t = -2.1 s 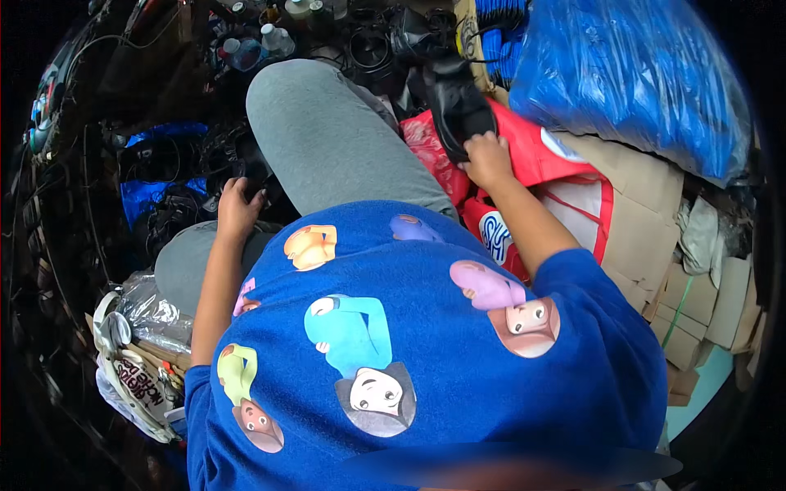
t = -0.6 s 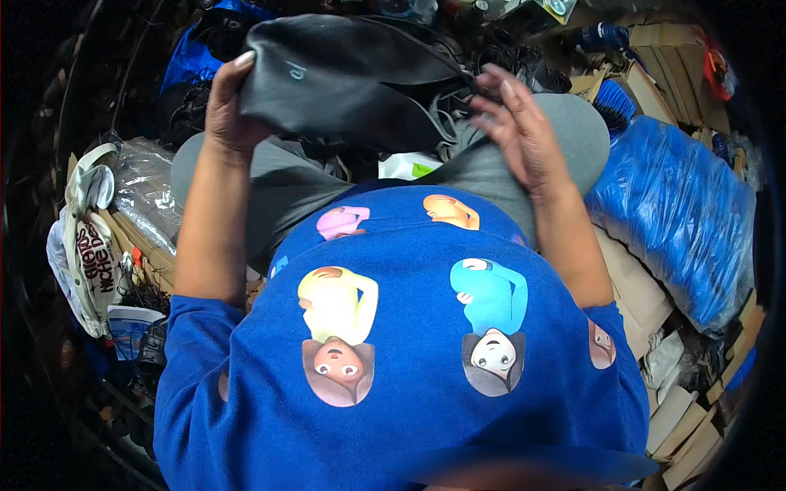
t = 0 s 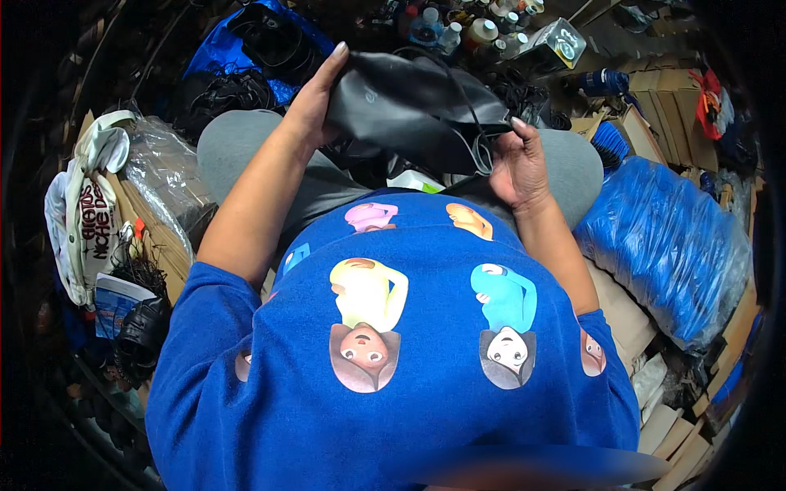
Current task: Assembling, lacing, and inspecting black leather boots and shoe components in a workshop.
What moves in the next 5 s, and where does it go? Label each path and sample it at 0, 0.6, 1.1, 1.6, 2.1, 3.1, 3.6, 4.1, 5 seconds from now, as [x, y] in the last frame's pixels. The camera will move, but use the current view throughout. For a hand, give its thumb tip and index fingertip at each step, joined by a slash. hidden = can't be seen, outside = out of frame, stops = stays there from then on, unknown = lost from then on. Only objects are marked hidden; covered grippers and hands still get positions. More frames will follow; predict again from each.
black leather shoe upper with laces: [415, 110] [647, 115] [537, 94] [557, 138] [566, 134] [649, 111] [575, 102] [571, 116] [636, 120]
black leather shoe upper: hidden [457, 121] [420, 121] [392, 123] [372, 125] [528, 102] [520, 152] [518, 171] [530, 162]
left hand: [343, 45]/[381, 66] [445, 30]/[446, 46] [518, 42]/[519, 60] [518, 78]/[516, 109] [346, 159]/[346, 151] [509, 144]/[511, 126] [495, 160]/[490, 102] [510, 128]/[511, 99] [542, 104]/[544, 81]
right hand: [517, 119]/[485, 112] [701, 121]/[664, 84] [575, 118]/[563, 81] [530, 188]/[548, 152] [552, 193]/[563, 166] [653, 144]/[665, 113] [549, 161]/[552, 142] [541, 171]/[547, 160] [574, 149]/[592, 129]

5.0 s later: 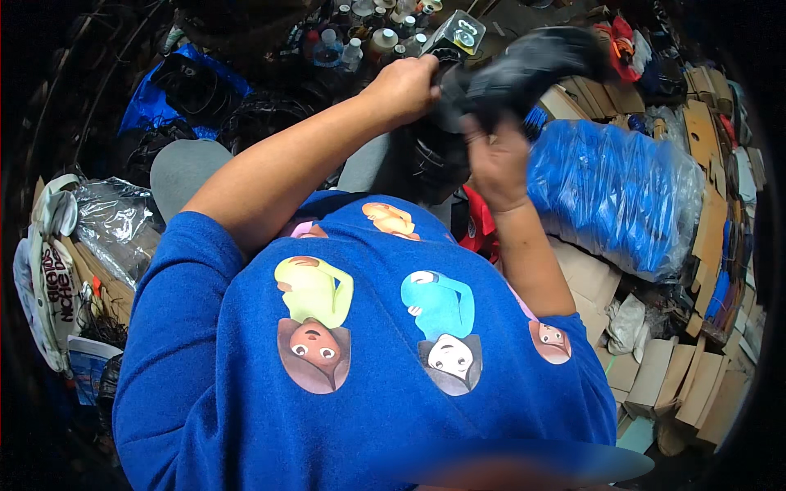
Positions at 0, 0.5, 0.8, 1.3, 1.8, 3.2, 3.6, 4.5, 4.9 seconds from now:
black leather shoe upper with laces: [522, 74] [478, 103] [462, 105] [431, 92] [403, 98] [424, 113] stops
black leather shoe upper: [432, 147] [428, 135] [425, 130] [418, 119] [394, 117] [412, 129] [407, 124] [415, 154] [408, 152]
left hand: [435, 91]/[434, 70] [441, 81]/[437, 69] [431, 71]/[433, 55] [421, 156]/[407, 130] [392, 190]/[407, 167] [444, 191]/[434, 170] [449, 193]/[442, 171] [413, 3]/[432, 14] [411, 5]/[405, 2]
right hand: [466, 119]/[480, 97] [440, 194]/[459, 166] [424, 189]/[428, 168] [469, 166]/[463, 152] [451, 107]/[439, 86] [439, 76]/[456, 56] [426, 82]/[469, 41] [506, 80]/[494, 74] [503, 92]/[495, 90]

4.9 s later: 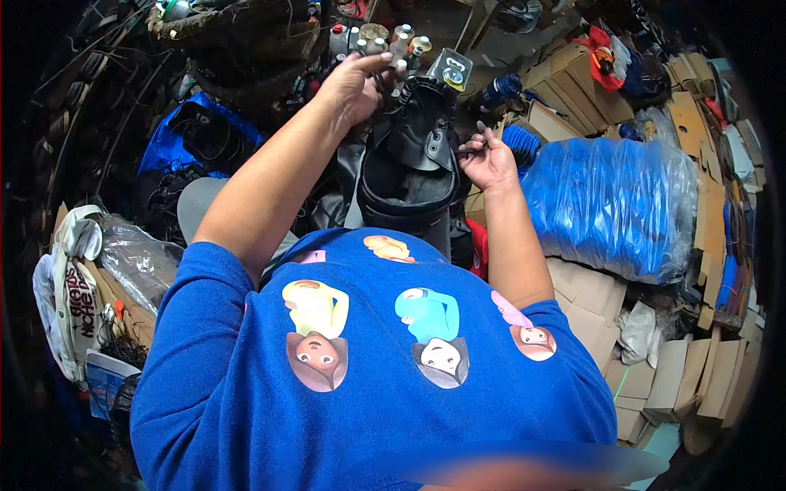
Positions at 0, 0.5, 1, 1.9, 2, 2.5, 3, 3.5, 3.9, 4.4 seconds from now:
black leather shoe upper with laces: [411, 150] [413, 159] [416, 156] [424, 155] [425, 157] [422, 155] [434, 157] [431, 155] [433, 153] [420, 157]
black leather shoe upper: [405, 190] [407, 195] [409, 193] [419, 193] [420, 195] [411, 191] [421, 195] [417, 194] [422, 192] [412, 192]
left hand: [392, 55]/[388, 51] [437, 56]/[451, 44] [508, 76]/[513, 56] [450, 71]/[488, 57] [452, 66]/[481, 53] [400, 30]/[416, 27] [374, 119]/[385, 105] [429, 109]/[423, 99] [411, 120]/[395, 115] [480, 81]/[484, 66]
right hand: [488, 124]/[480, 123] [431, 121]/[437, 108] [438, 82]/[432, 81] [474, 94]/[483, 88] [471, 98]/[480, 91] [573, 139]/[538, 170] [505, 200]/[480, 212] [474, 156]/[467, 150] [507, 108]/[492, 98] [429, 116]/[417, 111]

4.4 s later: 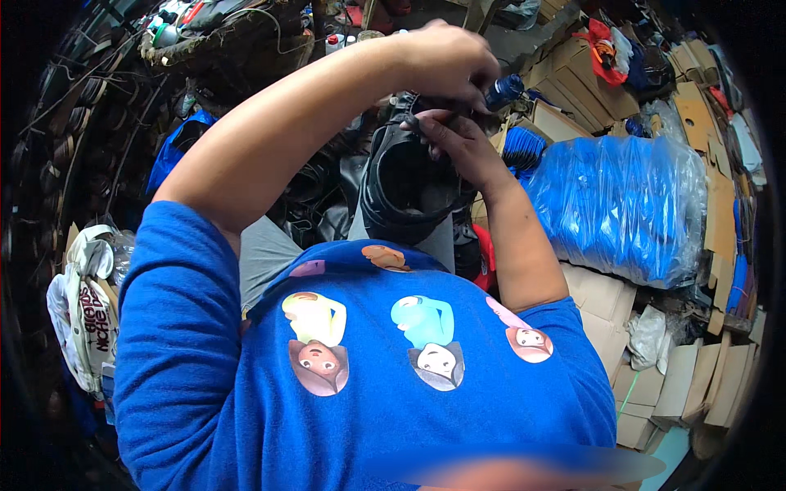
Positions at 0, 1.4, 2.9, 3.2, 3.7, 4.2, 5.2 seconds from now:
black leather shoe upper with laces: [414, 172] [395, 164] [399, 160] [398, 158] [398, 156] [384, 152] [502, 320]
black leather shoe upper: [408, 209] [394, 204] [397, 203] [396, 201] [396, 199] [382, 193] [496, 339]
left hand: [471, 89]/[475, 73] [360, 147]/[358, 133] [398, 117]/[406, 102] [411, 109]/[407, 106] [398, 81]/[400, 95] [367, 100]/[365, 98] [318, 125]/[330, 116]
right hand: [420, 130]/[410, 124] [378, 130]/[377, 133] [415, 95]/[426, 94] [430, 119]/[423, 107] [411, 115]/[416, 111] [442, 143]/[446, 141] [507, 338]/[516, 334]

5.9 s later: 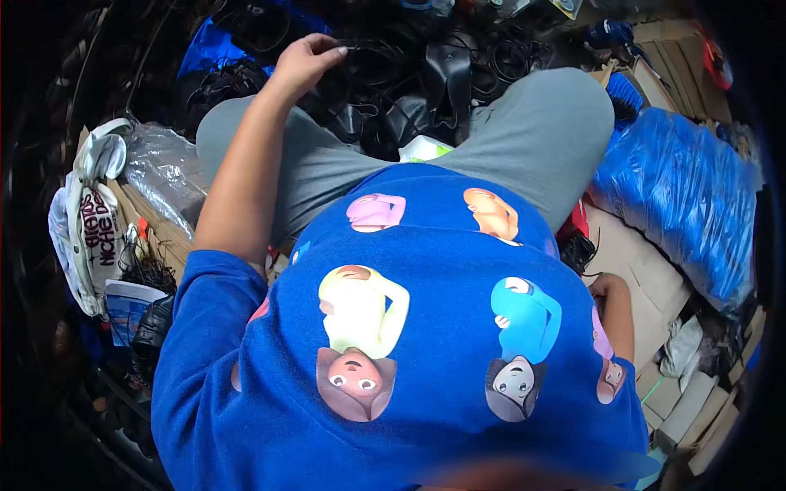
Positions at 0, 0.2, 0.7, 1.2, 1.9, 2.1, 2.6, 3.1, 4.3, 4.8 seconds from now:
black leather shoe upper: [545, 180] [545, 180] [545, 180] [545, 180] [545, 180] [539, 167] [591, 196] [592, 187] hidden hidden
black leather shoe upper with side label: [450, 80] [450, 80] [450, 80] [445, 68] [364, 52] [354, 54] [349, 54] [353, 56] [364, 4] [329, 8]
black leather shoe upper with eyelets: hidden hidden hidden hidden hidden hidden hidden hidden [549, 59] [495, 51]
left hand: [340, 49]/[333, 44] [336, 77]/[326, 70] [404, 112]/[392, 99] [461, 97]/[419, 89] [323, 47]/[336, 63] [307, 51]/[329, 67] [301, 50]/[336, 59] [301, 52]/[339, 60] [315, 1]/[377, 0] [277, 4]/outside
right hand: [583, 302]/[588, 308] [611, 251]/[615, 261] [594, 117]/[608, 100] [590, 112]/[596, 93] [569, 175]/[568, 177] [525, 194]/[532, 190] [633, 200]/[621, 187] [628, 194]/[611, 185] [523, 18]/[523, 10] [516, 9]/[502, 18]

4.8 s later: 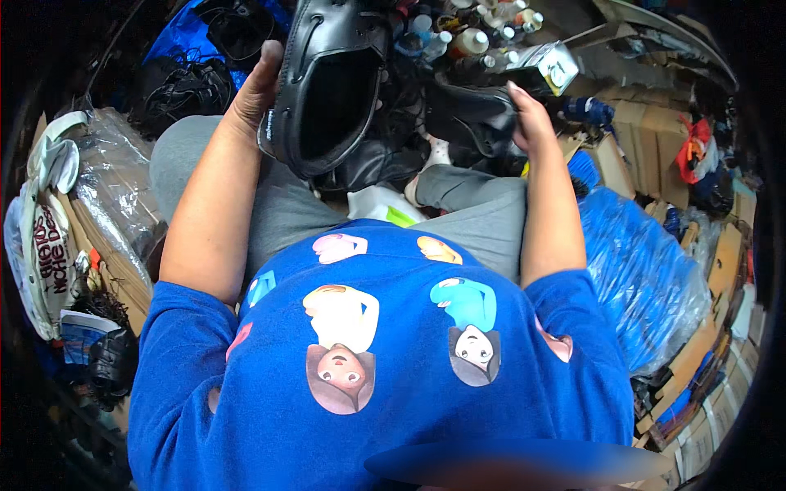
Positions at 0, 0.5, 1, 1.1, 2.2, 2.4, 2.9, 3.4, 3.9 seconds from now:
black leather shoe upper with side label: [329, 86] [334, 96] [371, 136] [385, 153] [332, 121] [335, 123] [381, 153] [495, 198] [483, 196]
black leather shoe upper with eyelets: [473, 119] [500, 110] [598, 145] [622, 178] [486, 225] [490, 231] [544, 251] [548, 218] [594, 222]
left hand: [268, 43]/[340, 46] [280, 47]/[340, 53] [384, 117]/[373, 81] [405, 148]/[390, 113] [321, 159]/[324, 134] [327, 157]/[330, 134] [413, 129]/[415, 112] [531, 190]/[529, 149] [501, 168]/[522, 114]
right hand: [511, 83]/[492, 87] [566, 114]/[547, 108] [638, 172]/[632, 148] [649, 210]/[645, 186] [465, 255]/[470, 246] [468, 257]/[472, 251] [513, 281]/[522, 276] [490, 284]/[502, 284] [554, 267]/[562, 248]

